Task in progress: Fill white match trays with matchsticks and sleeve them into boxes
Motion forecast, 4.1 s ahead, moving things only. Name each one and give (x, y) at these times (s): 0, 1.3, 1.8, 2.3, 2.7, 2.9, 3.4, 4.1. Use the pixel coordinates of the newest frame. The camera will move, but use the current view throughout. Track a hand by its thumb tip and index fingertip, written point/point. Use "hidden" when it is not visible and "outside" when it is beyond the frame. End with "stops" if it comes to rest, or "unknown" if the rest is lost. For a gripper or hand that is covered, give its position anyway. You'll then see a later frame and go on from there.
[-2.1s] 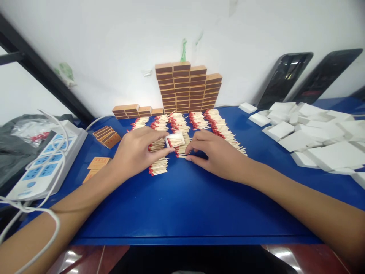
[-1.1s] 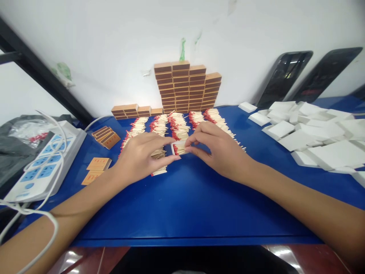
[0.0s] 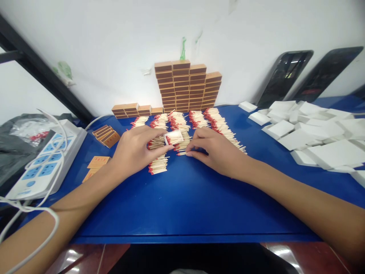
white match tray: (174, 138) (177, 144) (182, 149) (176, 139) (172, 134) (172, 134) (174, 137) (173, 138)
small bunch of matchsticks: (182, 154) (183, 152) (182, 146) hidden hidden hidden hidden hidden
left hand: (172, 147)/(167, 134) (175, 154)/(171, 140) (181, 160)/(178, 145) (174, 148)/(168, 135) (170, 143)/(165, 131) (169, 144)/(165, 131) (171, 146)/(167, 133) (172, 146)/(167, 134)
right hand: (188, 152)/(188, 154) (189, 148)/(191, 151) (188, 144)/(189, 147) (190, 143)/(190, 144) (187, 151)/(185, 153) (188, 152)/(186, 154) (187, 155)/(187, 156) (187, 154)/(189, 157)

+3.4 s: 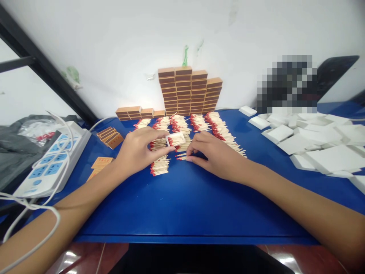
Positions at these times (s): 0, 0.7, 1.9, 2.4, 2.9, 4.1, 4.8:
white match tray: (176, 139) (175, 140) (175, 142) (176, 142) (180, 148) (182, 149) (176, 139)
small bunch of matchsticks: (182, 158) (182, 159) (186, 161) (185, 162) (184, 148) hidden hidden
left hand: (173, 148)/(169, 136) (174, 148)/(169, 136) (173, 149)/(168, 138) (174, 151)/(170, 139) (179, 157)/(175, 143) (182, 159)/(178, 146) (175, 148)/(170, 137)
right hand: (188, 157)/(188, 158) (188, 156)/(190, 159) (192, 159)/(196, 160) (190, 160)/(193, 163) (193, 144)/(196, 147) (192, 151)/(194, 150) (192, 148)/(192, 149)

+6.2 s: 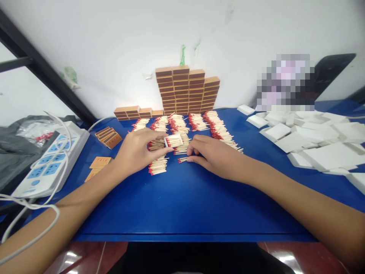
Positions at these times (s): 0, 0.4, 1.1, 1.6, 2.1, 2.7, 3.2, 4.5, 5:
white match tray: (173, 141) (174, 142) (180, 150) (172, 137) (173, 138) (173, 139) (174, 140) (179, 147) (180, 150)
small bunch of matchsticks: (183, 160) (183, 157) (181, 151) hidden hidden hidden hidden hidden hidden
left hand: (173, 149)/(168, 137) (174, 150)/(169, 139) (180, 160)/(176, 146) (171, 145)/(166, 136) (171, 146)/(166, 136) (172, 147)/(167, 136) (172, 148)/(167, 136) (178, 156)/(174, 144) (180, 160)/(177, 146)
right hand: (189, 156)/(191, 159) (190, 152)/(193, 156) (187, 151)/(187, 152) (188, 153)/(187, 154) (186, 153)/(186, 155) (186, 154)/(183, 155) (185, 157)/(182, 159) (186, 147)/(187, 149) (186, 150)/(185, 153)

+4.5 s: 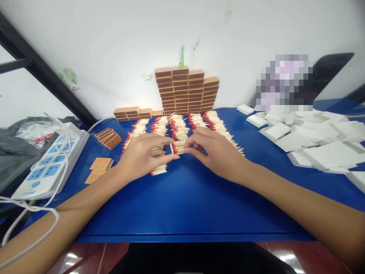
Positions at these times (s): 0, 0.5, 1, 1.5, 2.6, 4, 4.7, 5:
white match tray: (180, 148) (181, 151) (172, 135) (172, 136) (174, 139) (183, 150) (185, 153) (184, 153)
small bunch of matchsticks: hidden hidden (177, 152) (177, 152) (177, 161) (183, 147) hidden hidden
left hand: (179, 157)/(175, 144) (181, 161)/(177, 147) (170, 142)/(164, 133) (170, 144)/(165, 134) (173, 146)/(167, 136) (181, 160)/(178, 146) (182, 164)/(180, 149) (182, 164)/(181, 149)
right hand: (187, 147)/(188, 149) (186, 151)/(186, 153) (188, 149)/(184, 150) (186, 154)/(180, 155) (182, 157)/(184, 161) (191, 147)/(192, 147) (188, 148)/(190, 149) (185, 150)/(186, 146)

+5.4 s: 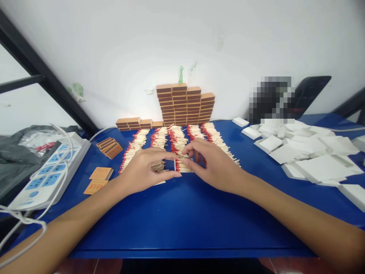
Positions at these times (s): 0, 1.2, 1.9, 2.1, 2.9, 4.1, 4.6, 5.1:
white match tray: (183, 165) (182, 151) (182, 149) (183, 147) (184, 149) (184, 149) (185, 152) hidden
orange matchbox sleeve: (114, 151) (114, 151) (113, 151) (122, 152) (165, 154) (167, 150) (173, 154) (173, 151)
left hand: (181, 175)/(182, 160) (129, 133)/(125, 124) (116, 153)/(104, 155) unknown
right hand: (185, 160)/(184, 158) (182, 160)/(184, 148) (184, 157)/(186, 146) (185, 154)/(187, 142) (184, 159)/(186, 144) (186, 158)/(186, 144) (181, 162)/(178, 145) (182, 161)/(176, 137)

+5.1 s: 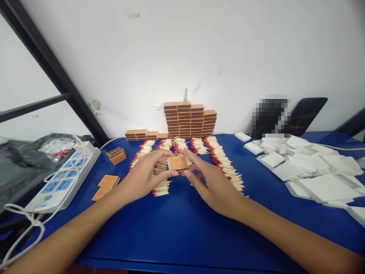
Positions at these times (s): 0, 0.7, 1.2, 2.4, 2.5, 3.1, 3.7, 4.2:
orange matchbox sleeve: (177, 163) (161, 132) stops
white match tray: (254, 148) (254, 148) (254, 148) (254, 148) (254, 148) (192, 156) (174, 154) (173, 155)
left hand: (178, 171)/(176, 156) (160, 134)/(159, 132) (159, 134)/(158, 129) (124, 151)/(123, 144) (127, 149)/(125, 144) (179, 168)/(178, 153) (172, 162)/(171, 151) (171, 161)/(170, 151)
right hand: (186, 173)/(180, 150) (198, 159)/(191, 158) (200, 156)/(194, 158) (253, 133)/(254, 136) (249, 139)/(253, 141) (199, 159)/(198, 163) (192, 167)/(189, 167) (191, 173)/(193, 176)

